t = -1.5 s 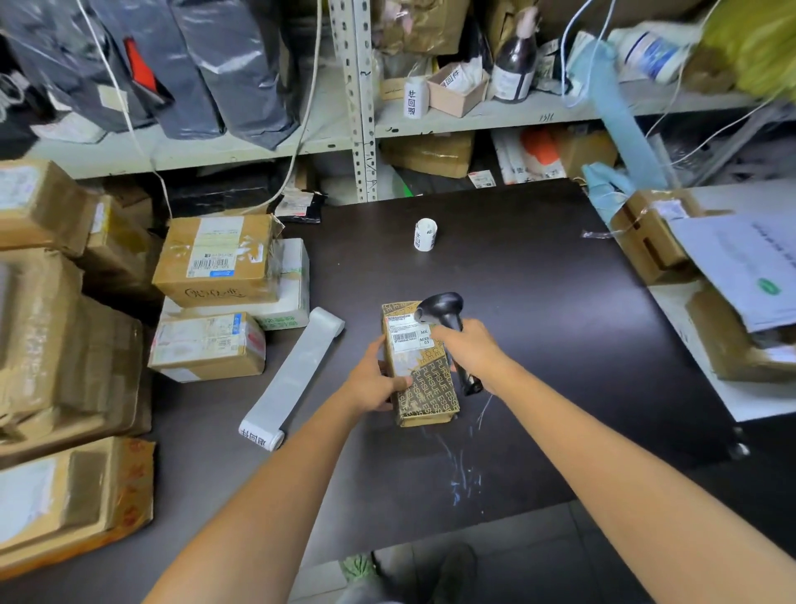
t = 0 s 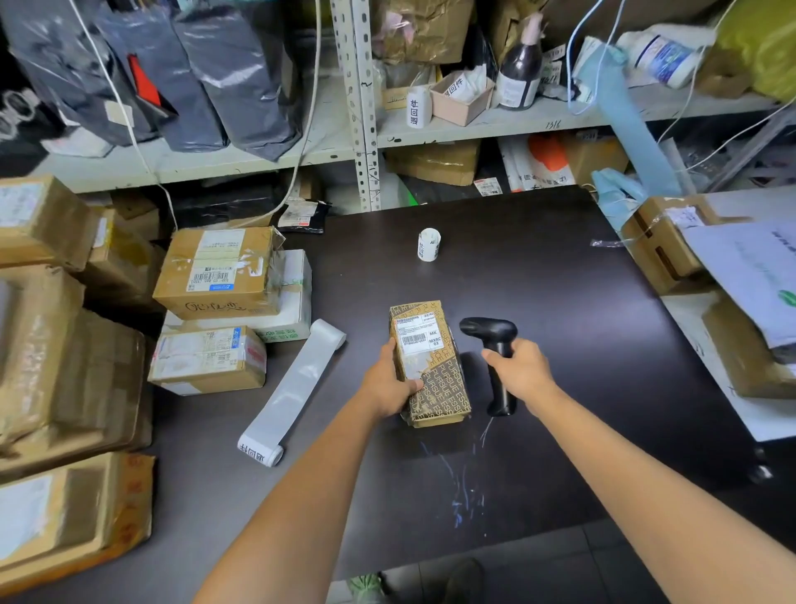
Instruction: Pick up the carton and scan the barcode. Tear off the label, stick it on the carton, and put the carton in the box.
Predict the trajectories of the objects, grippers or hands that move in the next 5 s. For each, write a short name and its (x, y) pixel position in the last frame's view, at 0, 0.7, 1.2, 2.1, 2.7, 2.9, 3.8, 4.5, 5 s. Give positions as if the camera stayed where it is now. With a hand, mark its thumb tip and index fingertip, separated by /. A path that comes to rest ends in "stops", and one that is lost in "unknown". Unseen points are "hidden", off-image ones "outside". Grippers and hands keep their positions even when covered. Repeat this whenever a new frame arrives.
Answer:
long patterned brown carton: (429, 362) (432, 360) (400, 366) (400, 366) (400, 366) (400, 366) (400, 366) (408, 367) (412, 366)
white label backing strip: (292, 392) (292, 392) (292, 392) (296, 375) (292, 356) (293, 355) (312, 351) (280, 406) (280, 406)
small white return label: (252, 453) (252, 453) (257, 437) (265, 408) (265, 391) (265, 392) (368, 335) (415, 375) (417, 375)
left hand: (421, 387)/(401, 337) (423, 385)/(399, 337) (342, 381)/(338, 361) (265, 416)/(261, 404) (263, 389)/(264, 384) (259, 395)/(267, 383) (286, 357)/(284, 334) (392, 398)/(398, 347) (394, 396)/(397, 346)
right hand: (486, 350)/(494, 356) (505, 362)/(520, 368) (407, 327)/(406, 333) (296, 378)/(297, 375) (269, 373)/(268, 370) (272, 372)/(268, 377) (395, 331)/(396, 345) (425, 372)/(426, 364) (422, 372)/(444, 351)

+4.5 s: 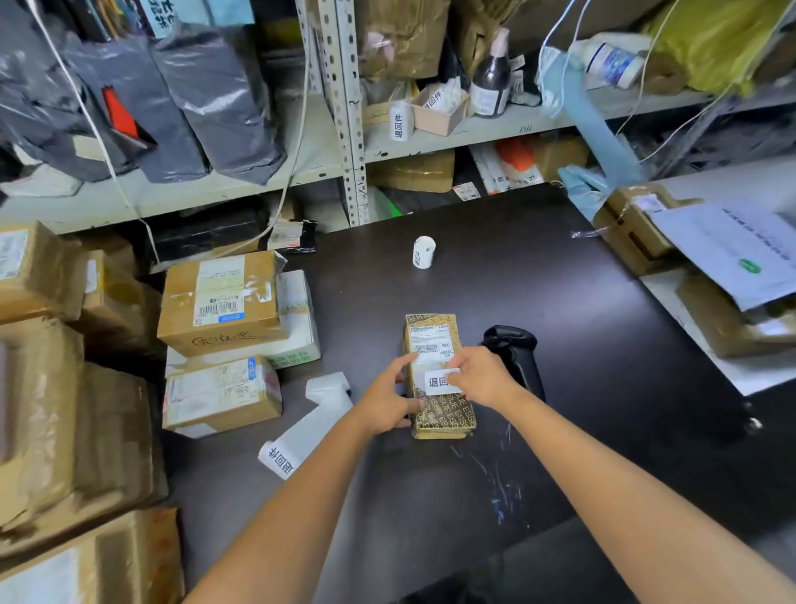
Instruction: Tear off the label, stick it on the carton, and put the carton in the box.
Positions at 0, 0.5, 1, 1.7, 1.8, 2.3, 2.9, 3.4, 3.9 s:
long patterned brown carton: (438, 374) (442, 372) (442, 384) outside hidden hidden outside outside outside
small white return label: (442, 381) (444, 381) (448, 392) outside hidden hidden outside outside outside
left hand: (423, 407)/(420, 356) (424, 405)/(418, 355) (431, 423)/(404, 369) outside outside unknown
right hand: (449, 377)/(447, 369) (446, 377)/(463, 354) (441, 376)/(440, 358) outside outside unknown

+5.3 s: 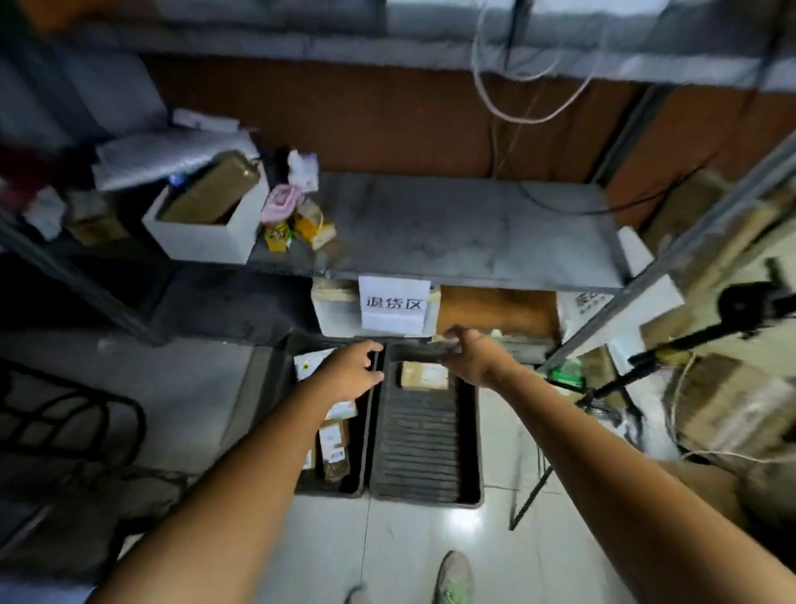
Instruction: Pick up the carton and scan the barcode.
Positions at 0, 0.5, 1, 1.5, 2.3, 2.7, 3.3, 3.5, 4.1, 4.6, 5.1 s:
left hand: (384, 375)/(382, 348) (788, 446)/(784, 399) outside outside outside outside outside outside outside outside outside
right hand: (439, 354)/(447, 342) outside outside outside outside outside outside outside outside outside unknown

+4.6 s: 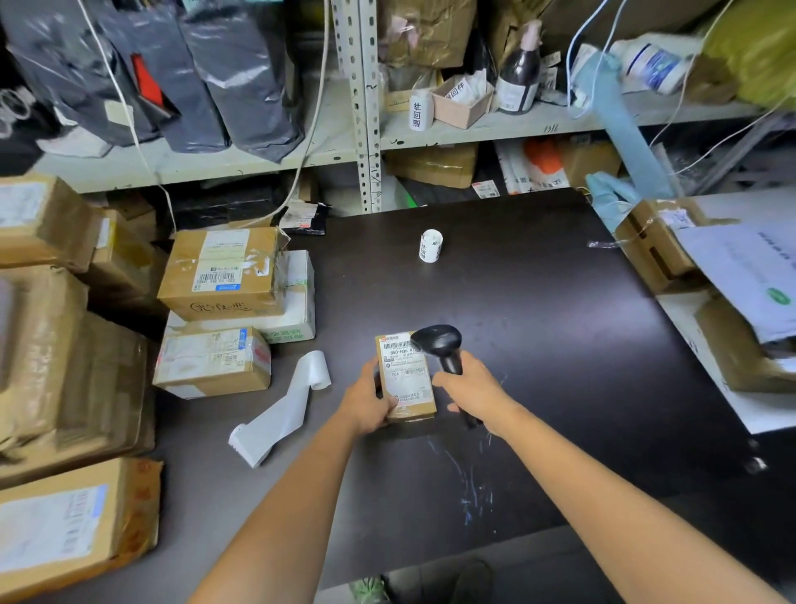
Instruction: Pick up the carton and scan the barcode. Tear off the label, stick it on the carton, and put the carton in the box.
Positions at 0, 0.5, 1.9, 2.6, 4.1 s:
black handheld barcode scanner: (445, 356) (433, 352) (490, 372) (484, 361) (485, 363)
white label backing strip: (281, 412) (281, 412) (281, 412) (281, 412) (284, 368)
left hand: (392, 400)/(382, 355) (391, 400)/(381, 359) (390, 402)/(383, 361) (382, 401)/(373, 366) (255, 426)/(251, 423)
right hand: (438, 378)/(440, 360) (417, 352)/(414, 362) (484, 377)/(487, 371) (483, 347)/(489, 326) (302, 346)/(313, 344)

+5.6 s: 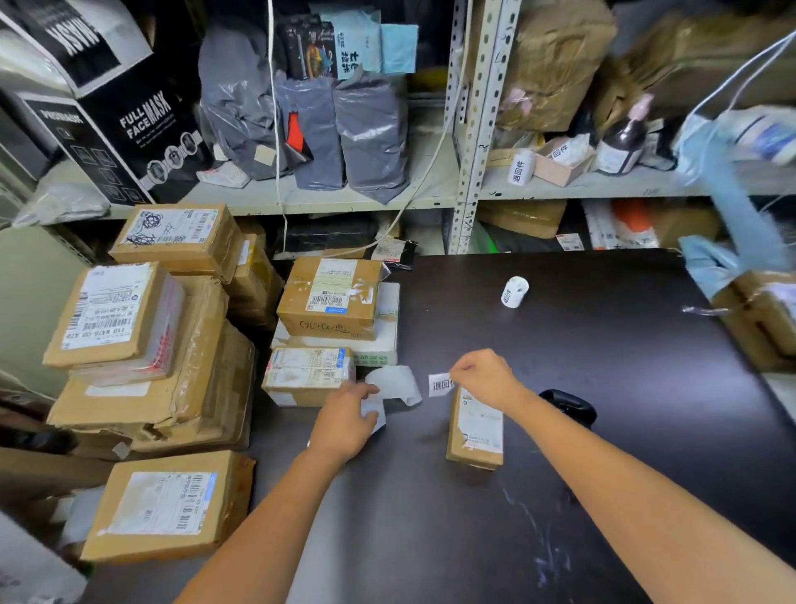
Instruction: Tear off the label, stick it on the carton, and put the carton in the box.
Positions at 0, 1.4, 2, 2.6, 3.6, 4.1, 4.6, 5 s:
white label backing strip: (388, 390) (357, 439) stops
small brown carton with white shipping label: (478, 426) (481, 415) (471, 403) outside hidden outside outside outside
small white return label: (440, 385) (481, 432) (471, 420) outside outside outside outside outside
left hand: (373, 414)/(377, 392) (465, 449)/(466, 400) (462, 433)/(451, 390) outside unknown
right hand: (459, 375)/(458, 385) (486, 428)/(493, 424) (483, 409)/(478, 378) outside outside outside outside outside

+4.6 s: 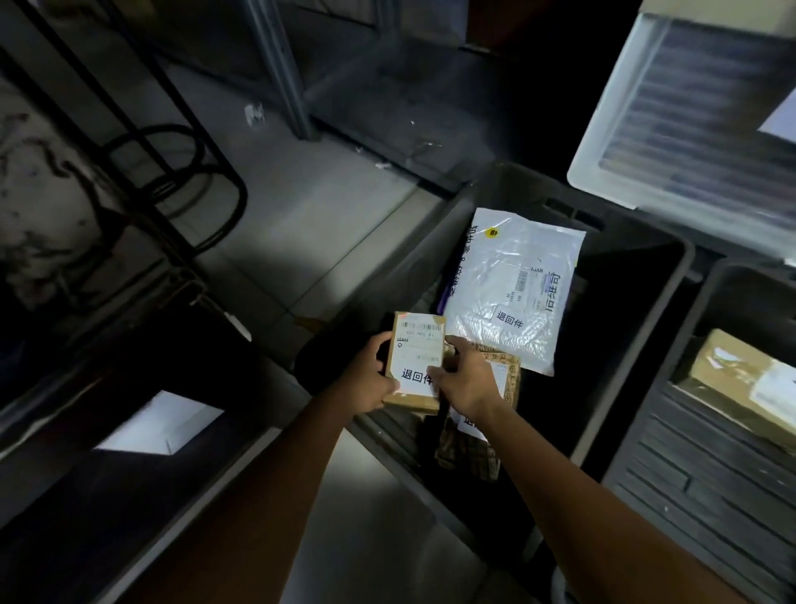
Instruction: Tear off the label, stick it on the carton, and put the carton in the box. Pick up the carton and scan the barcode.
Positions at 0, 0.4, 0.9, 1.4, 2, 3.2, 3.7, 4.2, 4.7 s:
small brown carton with white shipping label: (415, 360) (421, 358) (464, 280) (464, 280) hidden hidden hidden hidden hidden
small white return label: (418, 377) (425, 378) (450, 349) (450, 349) hidden hidden hidden hidden hidden
left hand: (395, 389)/(388, 336) (398, 365)/(388, 323) unknown
right hand: (432, 372)/(440, 344) (445, 357)/(461, 350) unknown

